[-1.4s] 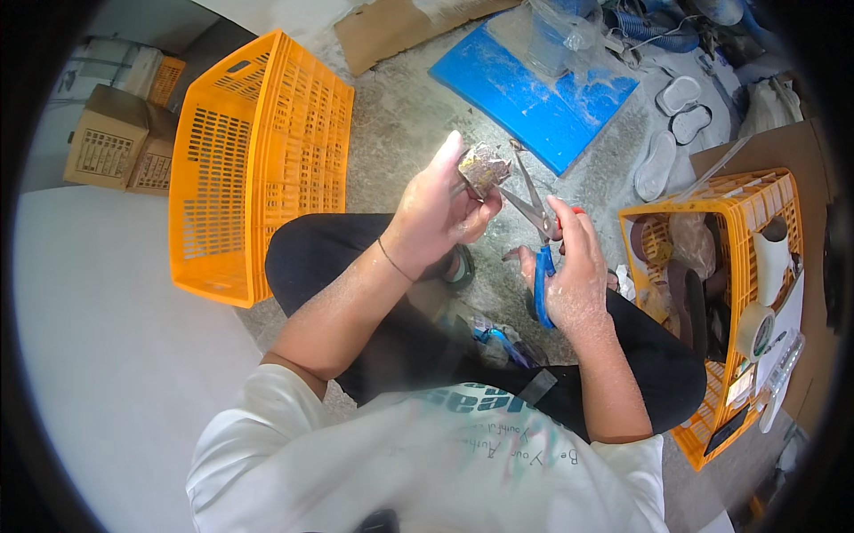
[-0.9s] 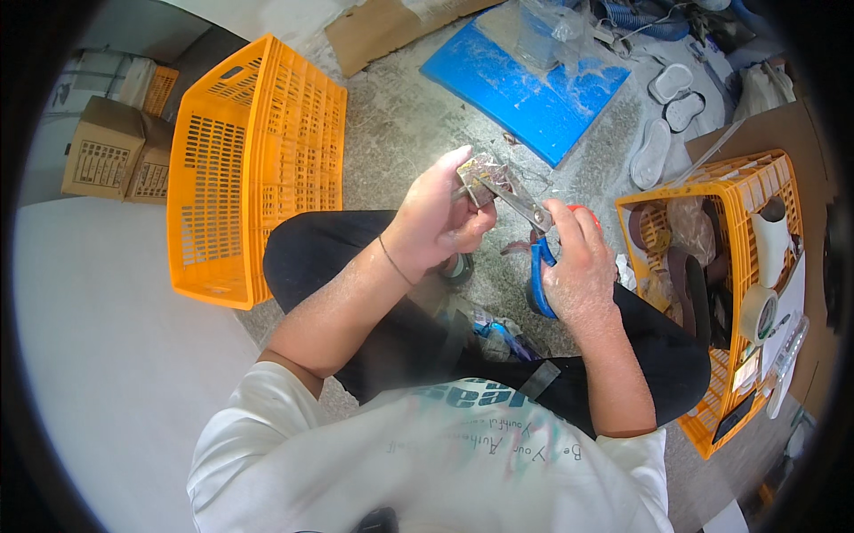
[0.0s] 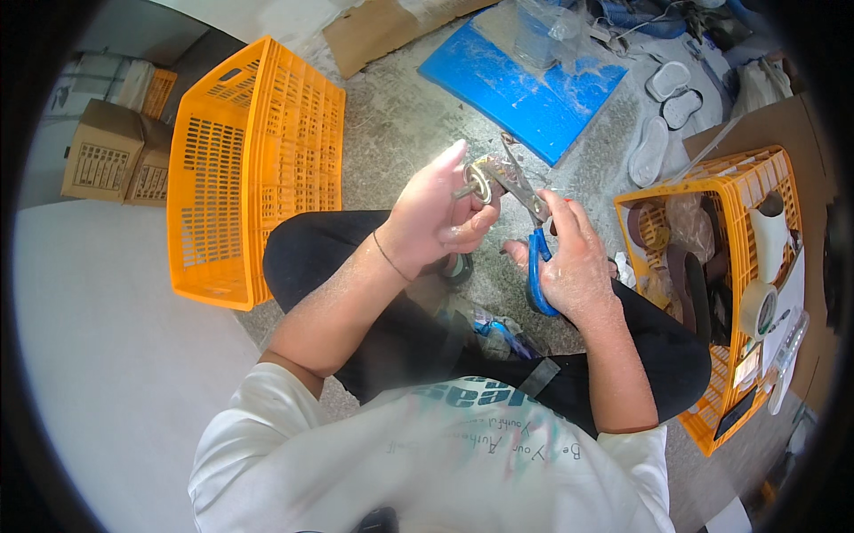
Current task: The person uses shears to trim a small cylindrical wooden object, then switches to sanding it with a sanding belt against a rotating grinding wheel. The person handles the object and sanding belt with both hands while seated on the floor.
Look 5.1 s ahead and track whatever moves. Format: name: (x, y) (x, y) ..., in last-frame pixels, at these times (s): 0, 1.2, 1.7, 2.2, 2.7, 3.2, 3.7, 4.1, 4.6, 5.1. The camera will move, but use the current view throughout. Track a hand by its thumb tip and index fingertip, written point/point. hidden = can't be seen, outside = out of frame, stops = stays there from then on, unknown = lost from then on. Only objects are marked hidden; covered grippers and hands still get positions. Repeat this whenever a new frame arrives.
shears with blue and red handles: (539, 213) (523, 226) (531, 214) (532, 218) (527, 216) (533, 223) (522, 216) (526, 215) (534, 219) (535, 216)
small cylindrical sanding drum: (482, 180) (466, 183) (474, 164) (476, 172) (467, 166) (468, 168) (467, 163) (468, 162) (469, 178) (469, 176)
left hand: (464, 147)/(504, 182) (445, 160)/(482, 176) (443, 140)/(491, 167) (454, 145)/(495, 180) (443, 143)/(484, 170) (446, 149)/(484, 174) (439, 142)/(485, 169) (442, 144)/(478, 170) (458, 160)/(485, 185) (457, 161)/(488, 181)
right hand: (515, 247)/(547, 190) (508, 247)/(535, 213) (502, 253)/(542, 193) (510, 251)/(542, 197) (499, 249)/(538, 195) (530, 242)/(541, 210) (488, 252)/(533, 196) (500, 246)/(527, 209) (525, 238)/(542, 209) (515, 246)/(540, 194)

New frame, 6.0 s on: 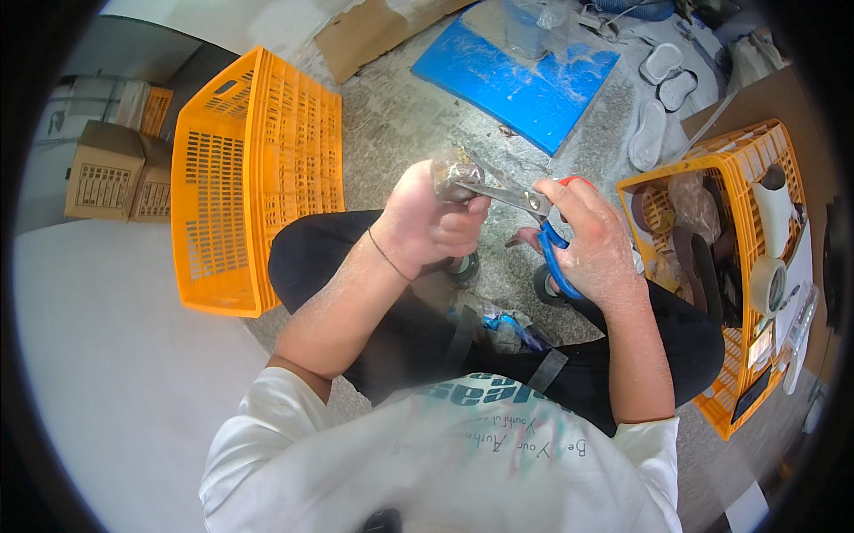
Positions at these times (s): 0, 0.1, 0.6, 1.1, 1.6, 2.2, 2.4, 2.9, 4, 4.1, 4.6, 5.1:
shears with blue and red handles: (540, 208) (540, 209) (544, 218) (536, 218) (538, 224) (534, 223) (532, 226) (525, 231) (546, 207) (547, 207) (548, 211) (546, 201)
small cylindrical sanding drum: (456, 177) (457, 179) (458, 178) (447, 168) (446, 165) (441, 163) (440, 162) (445, 169) (486, 156) stops
left hand: (459, 163)/(458, 203) (461, 165)/(455, 204) (459, 166)/(464, 205) (450, 156)/(448, 197) (448, 155)/(448, 197) (442, 151)/(448, 194) (439, 146)/(446, 193) (432, 140)/(449, 194) (499, 185)/(484, 125) stops
right hand: (530, 234)/(541, 184) (531, 239)/(544, 192) (532, 240)/(548, 201) (519, 249)/(533, 201) (520, 251)/(536, 210) (516, 254)/(529, 207) (516, 253)/(529, 212) (506, 256)/(528, 235) (517, 240)/(553, 185) (520, 238)/(554, 184) (535, 227)/(551, 211) (512, 241)/(555, 176)

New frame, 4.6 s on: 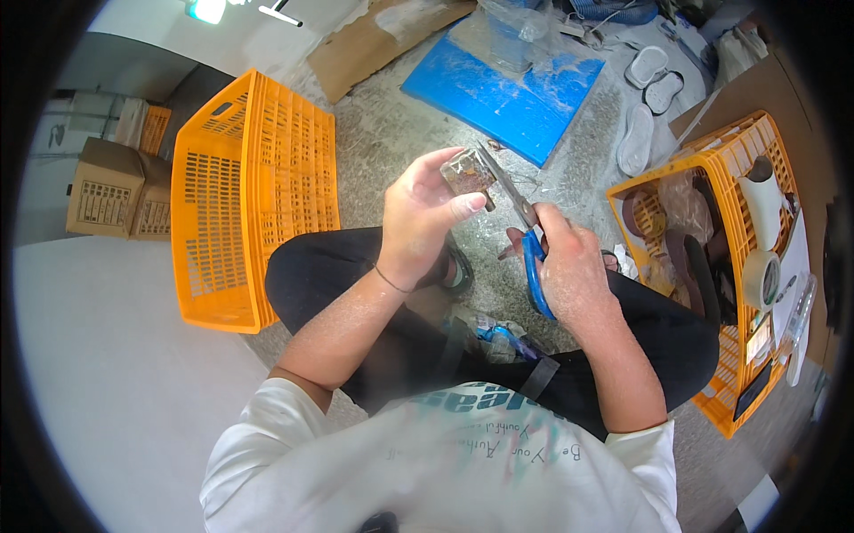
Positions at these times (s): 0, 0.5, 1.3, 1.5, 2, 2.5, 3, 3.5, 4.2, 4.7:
shears with blue and red handles: (530, 221) (526, 212) (535, 209) (532, 210) (529, 214) (532, 224) (532, 219) (550, 200) (531, 218) (531, 222)
right hand: (517, 238)/(533, 222) (495, 252)/(535, 187) (514, 224)/(534, 197) (507, 232)/(530, 196) (516, 247)/(536, 190) (525, 241)/(537, 216) (511, 253)/(534, 207) (540, 214)/(527, 222) (519, 245)/(542, 194) (530, 245)/(535, 216)

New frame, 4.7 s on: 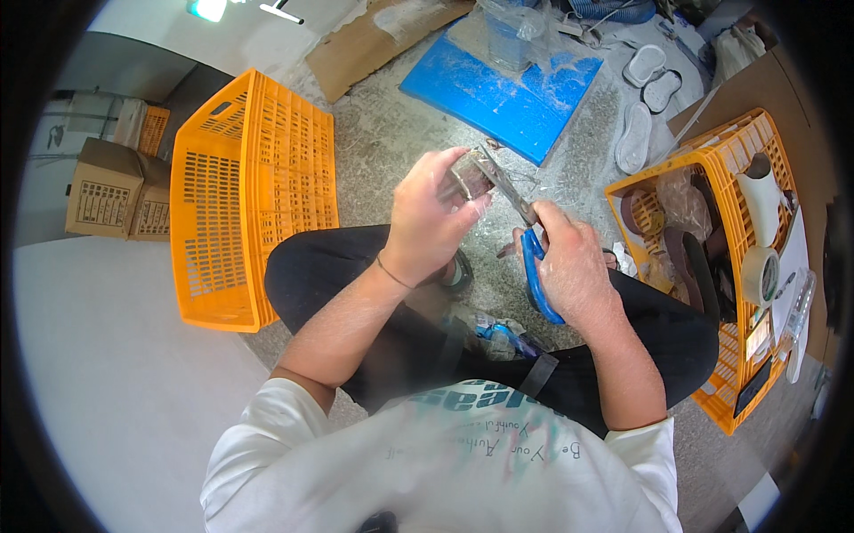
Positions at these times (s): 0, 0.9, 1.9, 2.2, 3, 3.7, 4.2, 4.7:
shears with blue and red handles: (530, 219) (523, 216) (526, 212) (536, 206) (532, 216) (523, 213) (548, 196) (528, 217)
left hand: (485, 201)/(469, 154) (478, 196)/(461, 148) (475, 196)/(459, 139) (480, 197)/(463, 140) (482, 197)/(464, 141) (478, 196)/(458, 138) (484, 196)/(463, 137) (480, 192)/(455, 135)
right hand: (529, 241)/(533, 213) (503, 244)/(524, 210) (505, 244)/(535, 190) (510, 234)/(523, 222) (512, 245)/(541, 198) (495, 250)/(530, 196) (522, 219)/(526, 215) (505, 243)/(533, 208)

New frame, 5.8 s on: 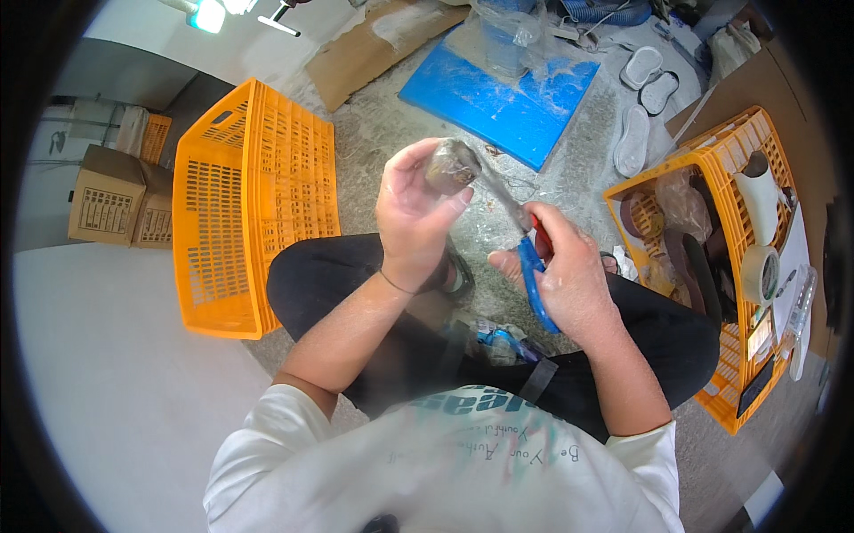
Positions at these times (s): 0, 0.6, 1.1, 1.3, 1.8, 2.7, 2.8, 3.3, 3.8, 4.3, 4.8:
shears with blue and red handles: (523, 225) (523, 227) (499, 234) (498, 234) (511, 234) (527, 221) (529, 223) (531, 223) (540, 226) (533, 228) (533, 226)
small cylindrical sanding drum: (451, 167) (448, 172) (434, 171) (437, 171) (455, 178) (459, 181) (459, 183) (457, 177) (458, 183) (457, 176) (453, 173)
left hand: (469, 194)/(433, 138) (470, 200)/(436, 152) (460, 186)/(410, 153) (446, 189)/(415, 138) (464, 191)/(435, 145) (475, 207)/(461, 149) (474, 211)/(465, 153) (471, 206)/(463, 148) (463, 208)/(464, 157) (463, 198)/(461, 153) (463, 195)/(447, 144)
right hand: (497, 260)/(526, 217) (503, 256)/(529, 223) (459, 285)/(503, 227) (454, 290)/(504, 224) (481, 268)/(518, 239) (515, 253)/(536, 209) (518, 251)/(537, 210) (514, 256)/(533, 210) (530, 251)/(544, 210) (518, 258)/(536, 228) (518, 255)/(537, 224)

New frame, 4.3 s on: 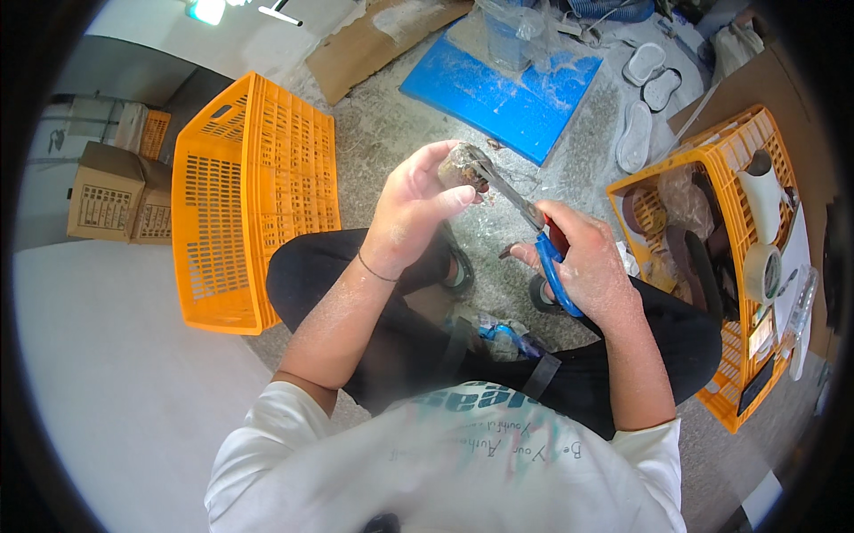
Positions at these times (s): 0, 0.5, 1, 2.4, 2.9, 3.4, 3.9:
shears with blue and red handles: (538, 223) (538, 221) (513, 225) (515, 220) (519, 228) (517, 208) (511, 221)
left hand: (467, 191)/(466, 146) (468, 189)/(452, 136) (470, 182)/(437, 130) (468, 185)/(443, 136) (478, 191)/(448, 143) (480, 182)/(453, 137) (466, 184)/(437, 136)
right hand: (523, 252)/(541, 222) (522, 250)/(541, 219) (474, 272)/(512, 223) (480, 263)/(515, 235) (499, 247)/(526, 244) (483, 241)/(520, 209) (473, 268)/(513, 221)

